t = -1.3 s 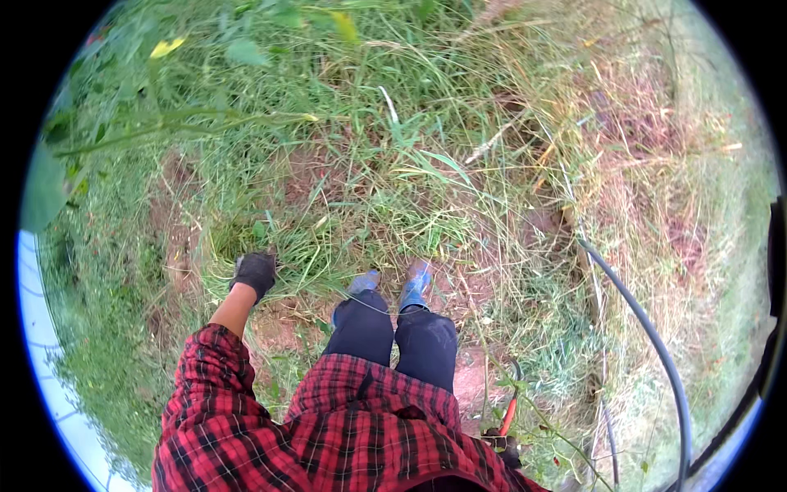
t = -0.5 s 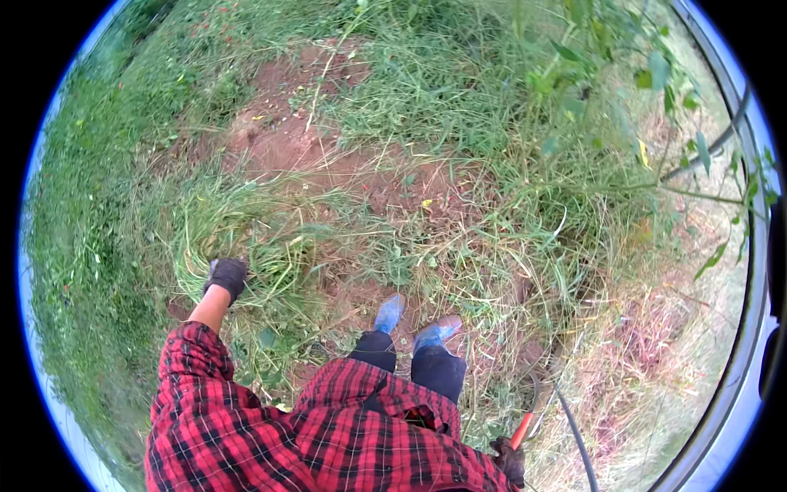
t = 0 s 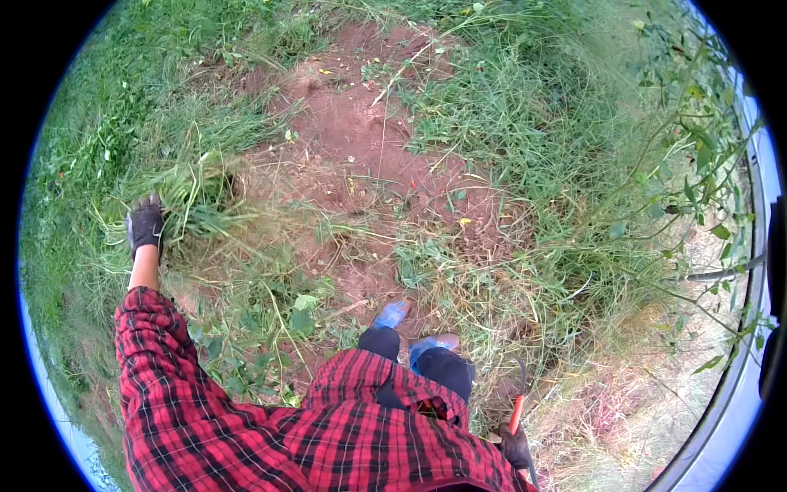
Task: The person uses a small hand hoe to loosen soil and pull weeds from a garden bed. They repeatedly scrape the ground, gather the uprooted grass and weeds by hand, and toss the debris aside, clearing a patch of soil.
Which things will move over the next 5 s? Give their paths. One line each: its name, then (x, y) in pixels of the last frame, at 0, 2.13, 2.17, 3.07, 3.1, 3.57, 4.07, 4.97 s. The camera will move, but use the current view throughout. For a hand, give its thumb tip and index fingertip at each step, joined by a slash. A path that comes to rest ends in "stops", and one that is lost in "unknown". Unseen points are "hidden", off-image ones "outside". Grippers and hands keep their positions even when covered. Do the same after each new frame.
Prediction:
sickle with orange handle: (520, 397) (540, 260) (541, 258) (535, 279) (535, 274) (468, 327) (533, 289) (533, 297)
left hand: (155, 208)/(152, 194) (473, 264)/(475, 250) (473, 261)/(475, 247) (467, 263)/(467, 249) (467, 263)/(467, 249) (470, 277)/(476, 262) stops
right hand: (504, 426)/(504, 423) (524, 276)/(526, 281) (524, 276)/(527, 280) (518, 296)/(520, 299) (520, 291)/(523, 295) (462, 337)/(465, 337) (521, 309)/(526, 311) (524, 315)/(527, 319)

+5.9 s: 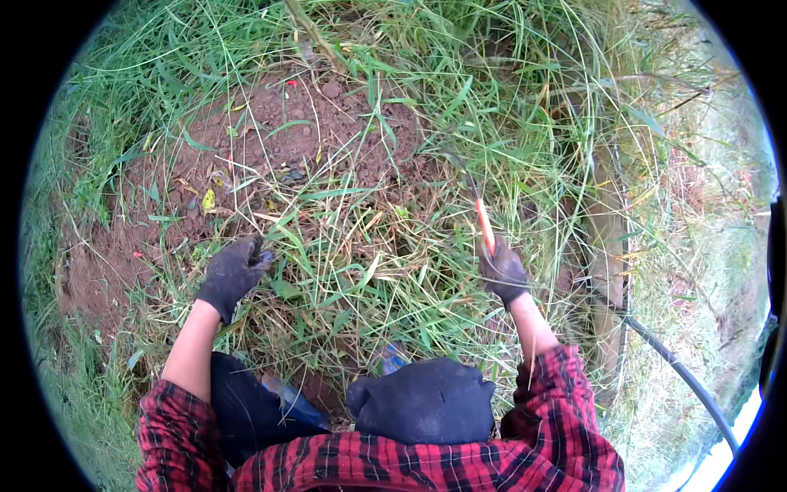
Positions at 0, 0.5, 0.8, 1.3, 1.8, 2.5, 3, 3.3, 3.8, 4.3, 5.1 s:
sickle with orange handle: (480, 202) (433, 329) (453, 306) (423, 187) (427, 185) (382, 189) (427, 280) (358, 177) (410, 244) (423, 337) (443, 196)
bundle of long grass and weeds: (357, 271) (357, 271) (376, 267) (365, 270) (358, 279) (345, 287) (342, 303) (339, 295) (334, 311) (322, 341) (225, 310)
left hand: (269, 256)/(261, 242) (327, 299)/(341, 238) (368, 300)/(398, 248) (348, 258)/(346, 254) (330, 273)/(330, 270) (327, 283)/(327, 280) (329, 325)/(328, 322) (328, 318)/(325, 316) (323, 338)/(320, 328) (322, 392)/(317, 387) (127, 373)/(120, 342)
right hand: (486, 249)/(495, 248) (444, 379)/(443, 361) (455, 353)/(455, 349) (432, 230)/(446, 233) (432, 233)/(443, 236) (402, 229)/(414, 235) (437, 307)/(445, 306) (379, 221)/(390, 214) (420, 284)/(436, 282) (437, 358)/(443, 350) (440, 246)/(443, 243)

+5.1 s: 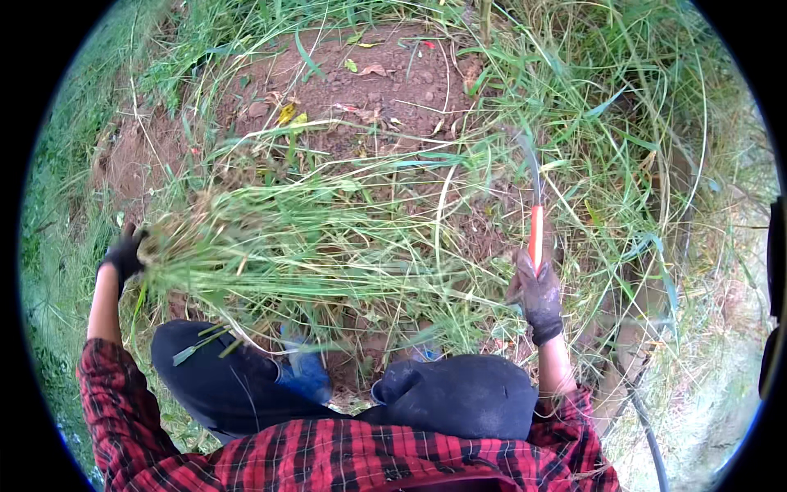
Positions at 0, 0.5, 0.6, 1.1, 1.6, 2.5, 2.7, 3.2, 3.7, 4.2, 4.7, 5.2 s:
sickle with orange handle: (537, 209) (512, 312) (510, 366) (499, 295) (481, 345) (484, 342) (469, 246) (482, 328) (491, 223) (447, 257) (402, 171) (390, 282)
bunch of pulled grass: hidden (433, 315) (433, 315) (407, 323) (428, 308) (380, 342) (381, 338) (368, 339) (184, 248) (207, 256) (190, 215) (207, 231)
left hand: (137, 269)/(141, 236) (416, 285)/(408, 231) (399, 304)/(410, 272) (385, 308)/(382, 303) (422, 265)/(444, 261) (363, 326)/(359, 324) (361, 322)/(360, 319) (317, 322)/(318, 317) (137, 261)/(143, 253) (362, 329)/(367, 293) (177, 269)/(178, 258) (249, 277)/(241, 274)
right hand: (518, 256)/(519, 254) (508, 338)/(517, 332) (507, 376)/(515, 368) (488, 343)/(495, 342) (485, 401)/(483, 382) (490, 378)/(490, 371) (476, 302)/(474, 305) (491, 360)/(488, 360) (497, 279)/(493, 282) (466, 307)/(470, 303) (411, 222)/(417, 223) (405, 315)/(416, 312)

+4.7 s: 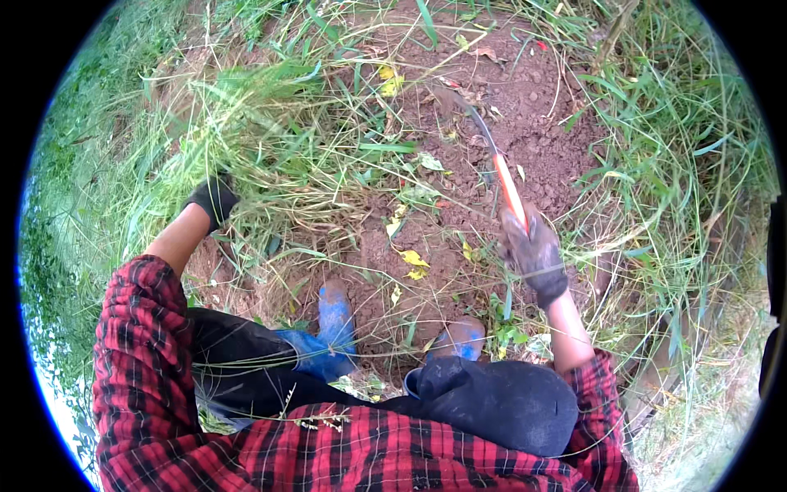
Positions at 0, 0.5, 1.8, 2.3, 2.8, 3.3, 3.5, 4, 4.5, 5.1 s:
sickle with orange handle: (498, 160) (447, 266) (292, 51) (429, 221) (439, 125) (474, 292) (452, 198) (425, 275) (387, 192) (424, 262)
bunch of pulled grass: (246, 148) (270, 167) (275, 197) hidden hidden hidden hidden hidden hidden hidden
heap of loose grass and weeds: hidden hidden (202, 201) (202, 201) (277, 206) (283, 223) (283, 226) (292, 202) (277, 219) (275, 230)
left hand: (217, 202)/(220, 190) (306, 228)/(296, 223) (226, 229)/(225, 231) (347, 159)/(336, 98) (374, 214)/(374, 206) (355, 268)/(361, 260) (351, 269)/(361, 251) (317, 196)/(322, 187) (328, 230)/(328, 225) (336, 236)/(337, 227)
right hand: (497, 214)/(497, 216) (454, 304)/(463, 303) (328, 93)/(352, 82) (435, 296)/(461, 283) (465, 197)/(469, 181) (494, 339)/(520, 333) (458, 258)/(477, 258) (413, 331)/(433, 330) (393, 235)/(411, 247) (422, 309)/(433, 325)

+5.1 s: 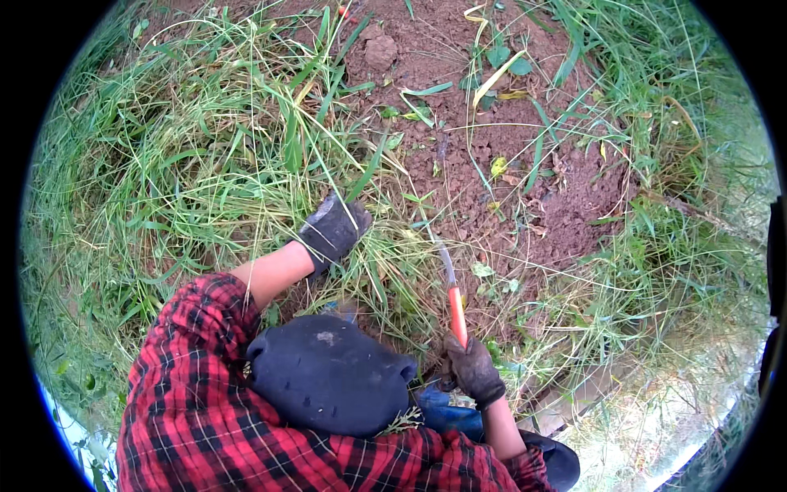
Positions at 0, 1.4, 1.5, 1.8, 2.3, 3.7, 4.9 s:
sickle with orange handle: (454, 290) (438, 282) (439, 294) (514, 276) (573, 253) (559, 296) (553, 291)
heap of loose grass and weeds: (258, 184) (255, 155) (256, 155) (242, 157) (96, 163) (162, 157) (167, 135)
left hand: (355, 227)/(358, 216) (361, 208)/(368, 194) (362, 212)/(366, 202) (325, 229)/(325, 219) (82, 231)/(69, 240) (357, 255)/(349, 246) (175, 186)/(172, 158)
right hand: (447, 338)/(448, 351) (436, 348)/(439, 351) (437, 359)/(440, 370) (500, 338)/(497, 344) (556, 309)/(549, 320) (562, 358)/(559, 358) (562, 349)/(564, 344)

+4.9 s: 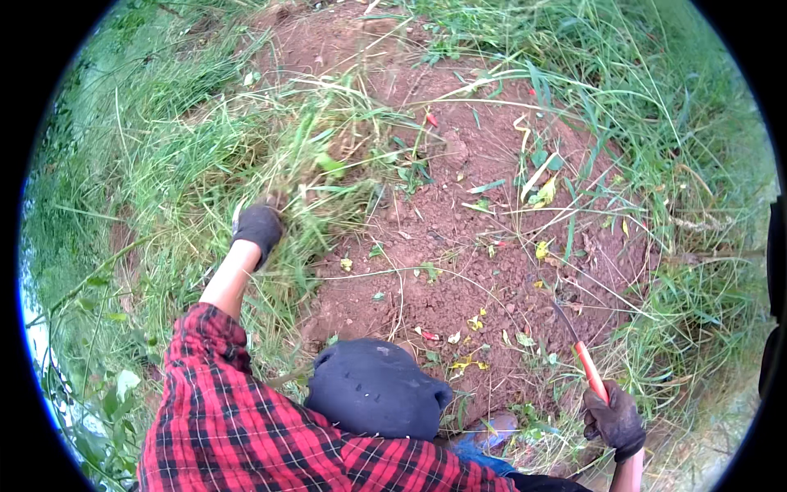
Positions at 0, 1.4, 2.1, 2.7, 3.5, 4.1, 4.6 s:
sickle with orange handle: (580, 347) (649, 293) (567, 178) (539, 140) (520, 136) (546, 163) (558, 159)
heap of loose grass and weeds: (283, 178) (359, 192) hidden hidden hidden hidden hidden
small leafy weed clump: hidden (534, 420) (534, 420) (555, 398) (560, 351) (572, 346) (560, 360)
left hand: (276, 223)/(277, 201) (394, 118)/(403, 94) (563, 210)/(564, 219) (524, 186)/(525, 184) (509, 181)/(504, 181) (531, 210)/(526, 207) (537, 206)/(535, 208)
right hand: (589, 395)/(592, 396) (640, 361)/(634, 365) (514, 438)/(547, 401) (568, 404)/(563, 398) (565, 365)/(574, 347) (565, 354)/(563, 355) (542, 378)/(549, 373)

